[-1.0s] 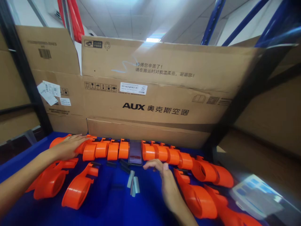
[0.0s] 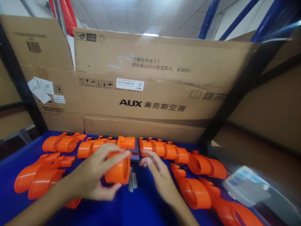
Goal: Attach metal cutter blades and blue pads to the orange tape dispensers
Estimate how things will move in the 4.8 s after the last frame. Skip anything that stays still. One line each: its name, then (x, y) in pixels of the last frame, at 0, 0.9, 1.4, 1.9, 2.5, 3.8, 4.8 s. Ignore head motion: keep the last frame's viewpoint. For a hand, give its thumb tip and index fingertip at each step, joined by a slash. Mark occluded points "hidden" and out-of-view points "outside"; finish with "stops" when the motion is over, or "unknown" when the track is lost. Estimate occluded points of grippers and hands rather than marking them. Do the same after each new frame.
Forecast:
orange tape dispenser: (118, 167) (119, 178) (120, 184) (122, 185) (122, 188) (129, 188) (114, 177)
metal cutter blade: hidden hidden hidden (143, 155) (145, 155) (142, 151) (122, 141)
left hand: (115, 179)/(128, 152) (125, 150)/(123, 149) (125, 152)/(123, 148) (127, 153)/(127, 157) (127, 154)/(129, 159) (129, 156)/(130, 154) (119, 147)/(119, 157)
right hand: (148, 157)/(143, 153) (140, 176)/(137, 167) (136, 178)/(134, 177) (148, 155)/(147, 163) (150, 155)/(151, 165) (152, 155)/(147, 154) (136, 170)/(132, 157)

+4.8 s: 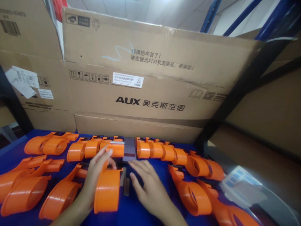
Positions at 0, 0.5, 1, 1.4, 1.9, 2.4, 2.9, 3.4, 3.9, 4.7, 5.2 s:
orange tape dispenser: (108, 185) (112, 191) (114, 192) (121, 198) (127, 202) (129, 202) (124, 201) (124, 202) (120, 203) (122, 204) (123, 205)
metal cutter blade: (117, 143) (121, 147) (123, 149) (129, 154) (133, 158) (132, 159) (134, 160) (135, 159) (129, 155) (128, 157) (129, 160)
black plastic clip: hidden hidden (125, 169) (148, 156) (135, 163) (134, 164) (133, 165) (134, 164) (129, 159) (128, 161) (128, 164)
translucent blue pad: hidden hidden hidden hidden hidden hidden hidden hidden (145, 186) (151, 174) (147, 171)
left hand: (114, 150)/(114, 161) (118, 153)/(116, 158) (120, 154)/(119, 152) (128, 162)/(127, 154) (132, 170)/(130, 154) (133, 172)/(132, 155) (132, 169)/(131, 155) (132, 169)/(132, 156) (128, 163)/(125, 152) (130, 166)/(127, 157) (131, 167)/(128, 159)
right hand: (133, 174)/(128, 161) (126, 180)/(121, 178) (132, 176)/(126, 171) (151, 161)/(149, 151) (142, 167)/(137, 158) (140, 170)/(134, 158) (154, 188)/(165, 210) (146, 181)/(151, 197) (149, 191)/(144, 173) (147, 174)/(147, 175) (143, 168)/(138, 156)

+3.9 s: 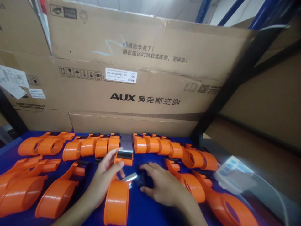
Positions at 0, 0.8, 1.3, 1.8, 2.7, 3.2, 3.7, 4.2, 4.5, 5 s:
translucent blue pad: (142, 180) (147, 168) (142, 165) (139, 165) (138, 182) (138, 177) (139, 164) (137, 162) (137, 166) (136, 169)
left hand: (124, 159)/(122, 149) (126, 162)/(123, 153) (127, 162)/(125, 154) (129, 164)/(126, 156) (124, 161)/(121, 153) (124, 161)/(122, 153) (126, 163)/(124, 155) stops
right hand: (146, 184)/(141, 168) (143, 168)/(143, 169) (139, 163)/(134, 151) (144, 162)/(141, 170) (137, 191)/(136, 187) (136, 179)/(133, 175) (140, 160)/(139, 158) (137, 162)/(140, 165) (136, 167)/(137, 172) (135, 169)/(136, 175)

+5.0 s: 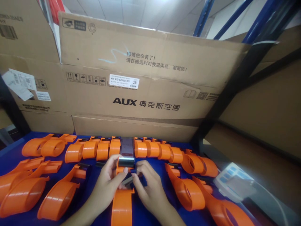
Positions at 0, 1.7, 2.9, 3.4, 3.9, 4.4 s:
orange tape dispenser: (122, 203) (104, 174) (106, 178) (115, 198) (119, 200) (125, 196)
translucent blue pad: (137, 172) (125, 194) (132, 168) (135, 164) (134, 166) (132, 168)
left hand: (128, 167)/(126, 160) (100, 143)/(113, 147) (102, 145)/(117, 149) (119, 153)/(128, 157) (121, 155)/(130, 164) (123, 161)/(126, 155)
right hand: (136, 172)/(137, 179) (119, 196)/(116, 192) (138, 167)/(136, 163) (139, 165)/(141, 156) (140, 161)/(134, 152) (140, 165)/(140, 150)

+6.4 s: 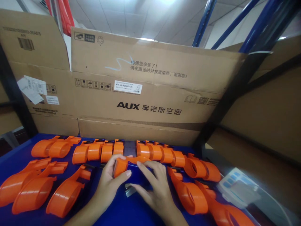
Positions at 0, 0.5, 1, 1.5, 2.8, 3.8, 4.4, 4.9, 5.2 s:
orange tape dispenser: (122, 166) (145, 171) (125, 167) (65, 143) (68, 152) stops
orange tape dispenser: (60, 148) (60, 148) (60, 148) hidden (59, 146) (133, 201) (123, 191) (115, 184) (117, 184)
black plastic clip: hidden (135, 155) (144, 140) (79, 134) hidden hidden hidden hidden hidden
translucent blue pad: (135, 172) (154, 166) (142, 156) hidden hidden hidden hidden hidden hidden
left hand: (129, 169)/(125, 158) (137, 185)/(131, 153) (125, 183)/(122, 152) (70, 144)/(64, 133) (58, 149)/(69, 139) (124, 214)/(145, 187) (130, 159)/(130, 154) (119, 154)/(119, 150) (120, 156)/(119, 151)
right hand: (134, 183)/(138, 162) (151, 170)/(150, 152) (159, 163)/(141, 157) (156, 162)/(138, 166) (155, 165)/(136, 175) (146, 162)/(141, 155) (145, 163)/(142, 156) (138, 191)/(133, 187) (138, 191)/(136, 191)

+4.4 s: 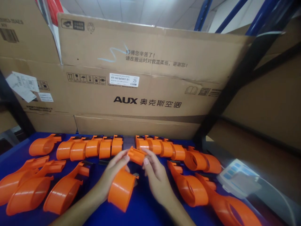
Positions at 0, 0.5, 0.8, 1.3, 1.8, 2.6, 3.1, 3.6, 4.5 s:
orange tape dispenser: (122, 186) (114, 179) (115, 179) (121, 195) (122, 197) (125, 195) (116, 187) (108, 179) (129, 197)
metal cutter blade: hidden (130, 183) (129, 181) (147, 156) (145, 157) (135, 154) (125, 147) (116, 141) (132, 155)
black plastic clip: hidden hidden hidden hidden hidden hidden (129, 165) (127, 168) (134, 160)
left hand: (128, 155)/(129, 150) (117, 150)/(117, 146) (118, 151)/(118, 147) (127, 157)/(126, 151) (129, 160)/(128, 152) (128, 159)/(126, 149) unknown
right hand: (144, 158)/(141, 151) (138, 185)/(132, 182) (138, 186)/(135, 186) (146, 157)/(144, 156) (144, 159)/(143, 160) (144, 160)/(142, 161) (131, 174)/(125, 164) (127, 181)/(124, 179) (142, 166)/(137, 160)

